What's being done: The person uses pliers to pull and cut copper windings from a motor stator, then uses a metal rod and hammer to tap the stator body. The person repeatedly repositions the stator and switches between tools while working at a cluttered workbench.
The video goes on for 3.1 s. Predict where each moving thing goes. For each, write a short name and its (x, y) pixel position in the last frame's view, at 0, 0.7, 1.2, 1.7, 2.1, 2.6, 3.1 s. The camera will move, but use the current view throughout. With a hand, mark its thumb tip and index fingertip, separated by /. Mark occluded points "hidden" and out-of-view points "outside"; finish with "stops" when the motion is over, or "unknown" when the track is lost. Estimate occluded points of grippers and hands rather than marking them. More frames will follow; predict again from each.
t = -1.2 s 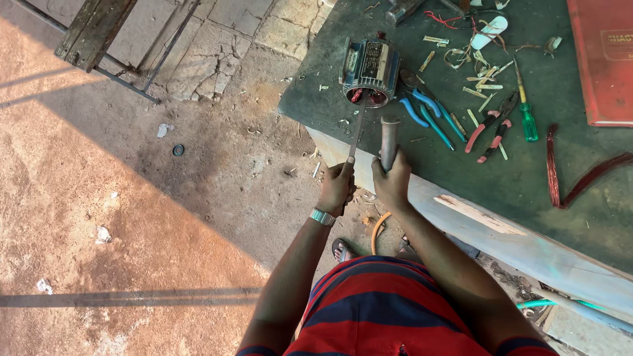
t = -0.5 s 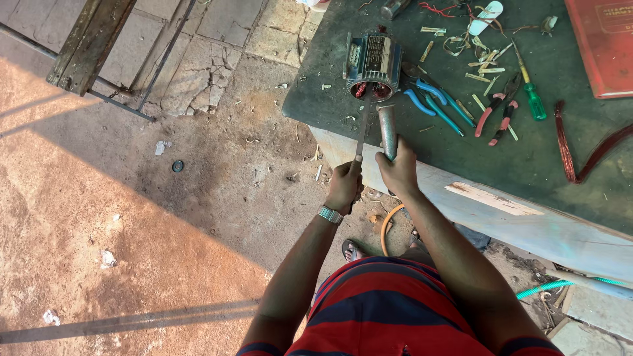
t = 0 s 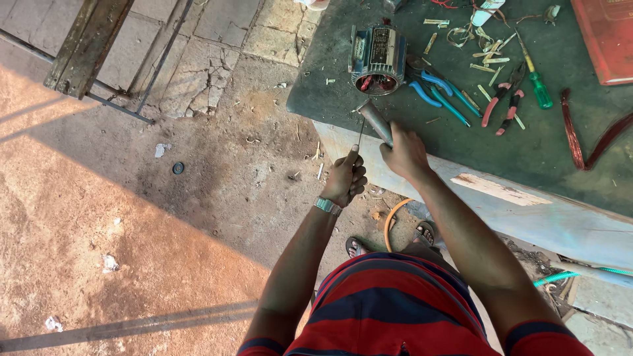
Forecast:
long flat metal blade: (360, 131) (367, 124) (367, 127) (359, 139) (389, 155) (438, 87) (457, 74)
thick short metal rod: (378, 124) (400, 119) (398, 118) (400, 139) (520, 116) (579, 49) (579, 49)
left hand: (355, 145)/(355, 166) (366, 146)/(367, 168) (365, 151)/(369, 165) (354, 165)/(358, 182) (382, 198)/(371, 214) (432, 134)/(425, 116) (440, 114)/(440, 85)
right hand: (382, 144)/(391, 123) (396, 140)/(405, 130) (387, 134)/(396, 124) (399, 158)/(407, 151) (514, 135)/(531, 107) (567, 106)/(568, 67) (624, 77)/(588, 61)

